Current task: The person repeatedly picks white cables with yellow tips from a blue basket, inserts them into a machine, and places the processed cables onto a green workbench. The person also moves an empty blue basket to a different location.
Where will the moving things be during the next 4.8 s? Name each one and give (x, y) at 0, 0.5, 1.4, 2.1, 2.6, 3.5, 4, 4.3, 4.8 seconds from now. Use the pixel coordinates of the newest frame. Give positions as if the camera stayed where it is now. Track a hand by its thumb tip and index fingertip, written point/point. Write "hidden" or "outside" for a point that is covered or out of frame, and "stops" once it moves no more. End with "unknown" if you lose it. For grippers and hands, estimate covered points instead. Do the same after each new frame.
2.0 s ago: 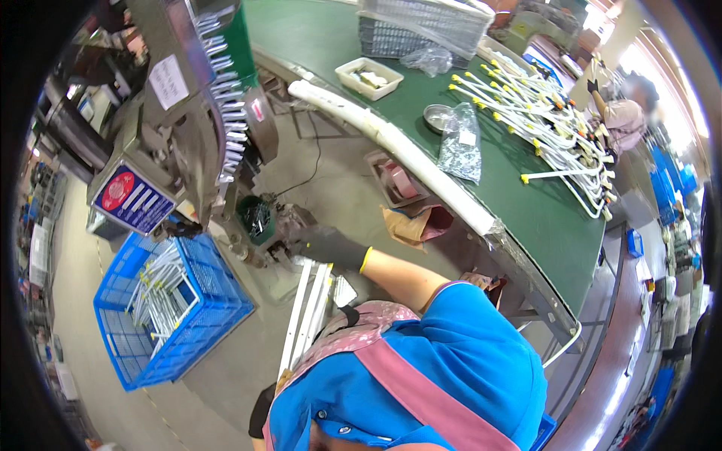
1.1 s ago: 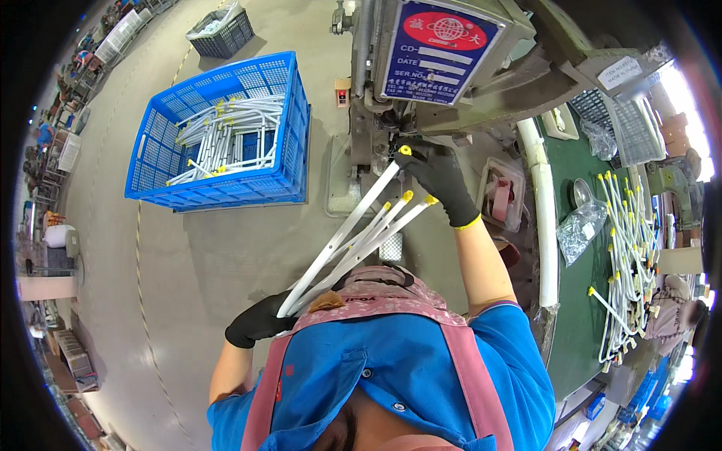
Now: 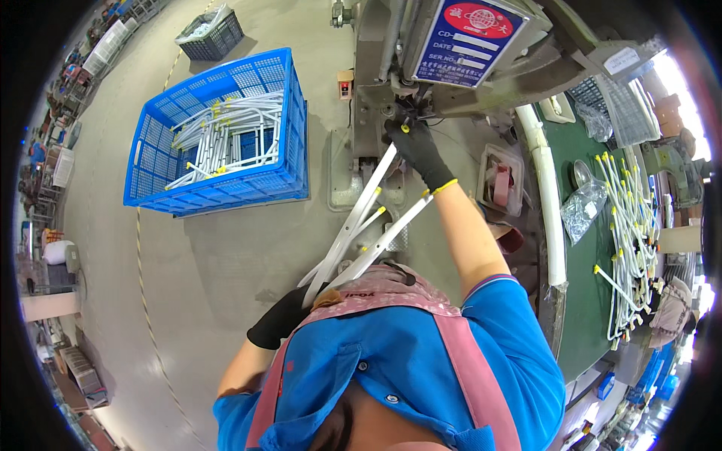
bunch of white U-shaped tubes with yellow tips: (355, 235) (353, 231) (352, 226) (342, 216) (341, 222) (346, 215) (333, 206) (321, 211) (322, 210)
left hand: (326, 303)/(334, 293) (320, 293)/(326, 281) (313, 285)/(319, 275) (301, 286)/(305, 267) (301, 297)/(310, 270) (305, 293)/(313, 272) (302, 284)/(307, 262) stops
right hand: (389, 127)/(390, 124) (398, 142)/(406, 134) (421, 163)/(422, 153) (401, 128)/(404, 120) (391, 132)/(395, 122) (408, 153)/(409, 148) (406, 134)/(411, 126) stops

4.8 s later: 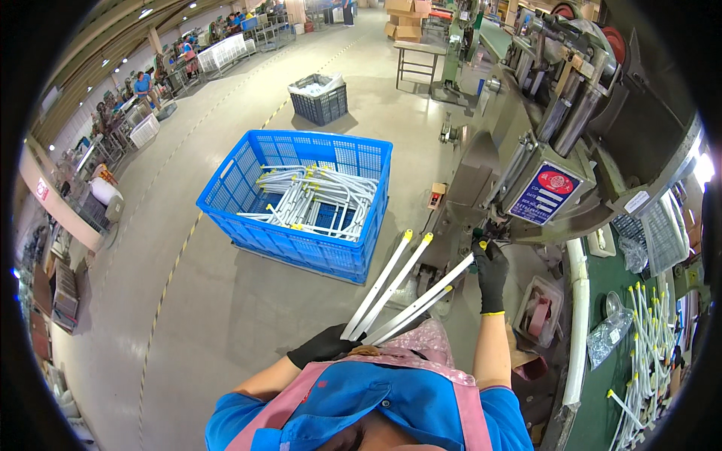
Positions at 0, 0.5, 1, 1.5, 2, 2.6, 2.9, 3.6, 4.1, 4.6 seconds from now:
bunch of white U-shaped tubes with yellow tips: (395, 293) (400, 299) (406, 297) (374, 260) (456, 304) (456, 331) (454, 312) (453, 317) (419, 321) (416, 314)
left hand: (361, 344)/(366, 331) (357, 352)/(365, 336) (362, 351)/(370, 333) (382, 297)/(385, 272) (443, 314)/(478, 268) (367, 348)/(401, 328) (428, 337)/(427, 318) (404, 354)/(412, 340) (360, 363)/(368, 350) (353, 356)/(360, 344)
right hand: (477, 247)/(481, 242) (472, 256)/(473, 252) (470, 285)/(464, 285) (442, 329)/(428, 332) (527, 315)/(479, 304) (546, 284)/(529, 274) (466, 305)/(449, 303) (491, 316)/(482, 305) (481, 264)/(480, 260) (478, 253)/(483, 254)

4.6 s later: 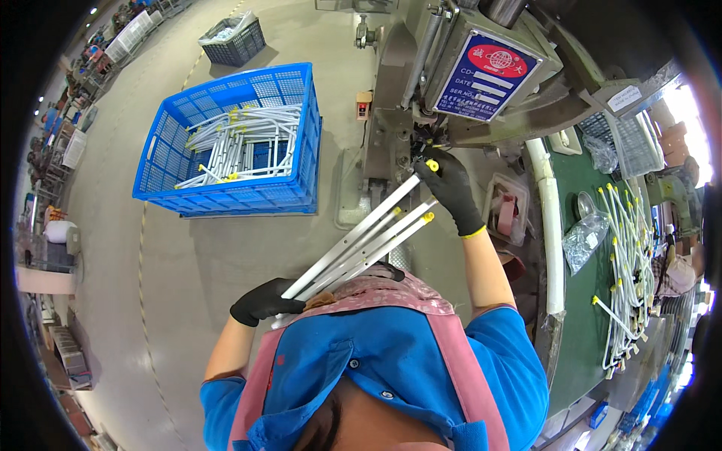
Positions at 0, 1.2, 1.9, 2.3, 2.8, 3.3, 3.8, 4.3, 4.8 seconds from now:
left hand: (305, 308)/(312, 291) (305, 299)/(313, 288) (313, 304)/(321, 295) (317, 306)/(325, 294) (323, 305)/(334, 291) (320, 302)/(330, 285) (314, 297)/(320, 280) (312, 294)/(320, 279) (310, 293)/(320, 286)
right hand: (417, 163)/(423, 162) (403, 153)/(407, 152) (406, 154)/(407, 154) (405, 164)/(408, 166) (430, 184)/(429, 184) (427, 169)/(425, 173) (420, 150)/(417, 149) (418, 158)/(420, 150) (414, 160)/(418, 153)

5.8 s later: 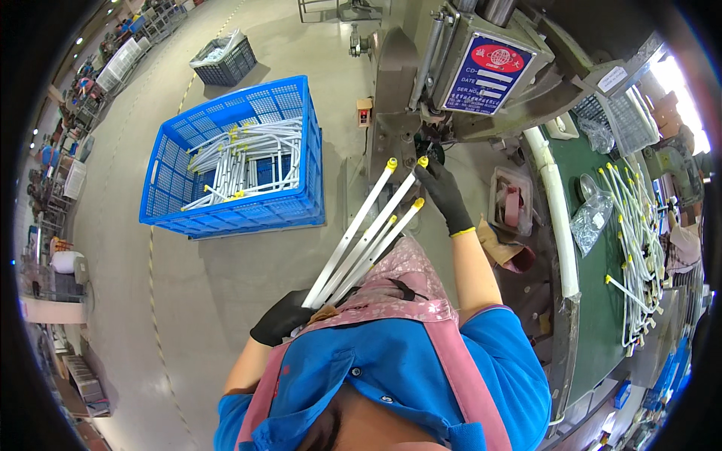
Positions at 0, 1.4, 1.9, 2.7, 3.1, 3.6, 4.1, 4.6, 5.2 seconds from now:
bunch of white U-shaped tubes with yellow tips: (361, 245) (351, 243) (355, 246) (343, 259) (342, 315) outside outside outside (351, 446)
left hand: (328, 311)/(333, 303) (327, 306)/(329, 302) (332, 311)/(334, 304) (340, 321)/(335, 307) (391, 349)/(360, 331) outside outside outside (441, 431)/(444, 426)
right hand: (418, 169)/(417, 168) (422, 156)/(423, 146) (425, 168)/(424, 164) (429, 205)/(423, 209) (402, 251)/(393, 254) (458, 408)/(436, 417) outside outside (347, 434)/(344, 435)

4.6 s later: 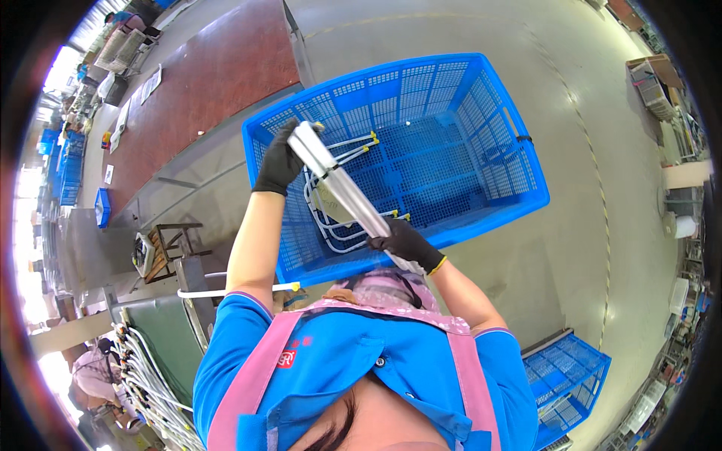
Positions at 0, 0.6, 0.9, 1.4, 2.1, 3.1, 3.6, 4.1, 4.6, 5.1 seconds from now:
bunch of white U-shaped tubes with yellow tips: (344, 189) (423, 166) (416, 172) (398, 182) (398, 182) hidden hidden hidden hidden hidden
bunch of white U-shaped tubes with yellow tips: hidden hidden hidden hidden hidden hidden (476, 430) (476, 430) (473, 427) outside
left hand: (295, 124)/(312, 126) (343, 295)/(337, 290) (348, 314)/(340, 310) (353, 296)/(348, 282) (385, 299)/(391, 287) (510, 414)/(510, 411) (496, 413)/(493, 414) (470, 403)/(470, 405) (468, 397)/(470, 397) (483, 426)/(484, 424)
right hand: (373, 241)/(371, 227) (430, 189)/(432, 183) (426, 194)/(437, 189) (446, 197)/(448, 203) (457, 349)/(458, 343) (469, 433)/(462, 432) (470, 428)/(461, 432) stops

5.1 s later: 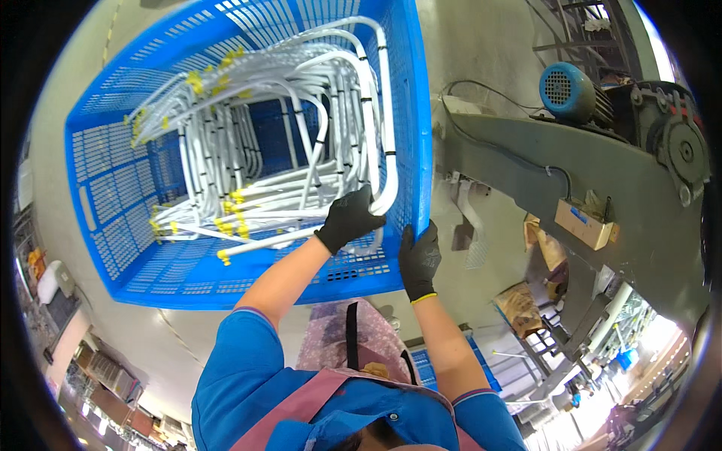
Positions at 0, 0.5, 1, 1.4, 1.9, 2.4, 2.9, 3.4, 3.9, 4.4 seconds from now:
bunch of white U-shaped tubes with yellow tips: (378, 130) outside outside outside outside outside outside outside outside outside
left hand: (382, 219)/(369, 199) (312, 446)/(311, 354) outside outside (411, 441)/(402, 431) (410, 433)/(395, 434) outside outside (451, 435)/(439, 429) (482, 440)/(485, 423)
right hand: (409, 228)/(426, 219) (399, 217)/(424, 190) unknown

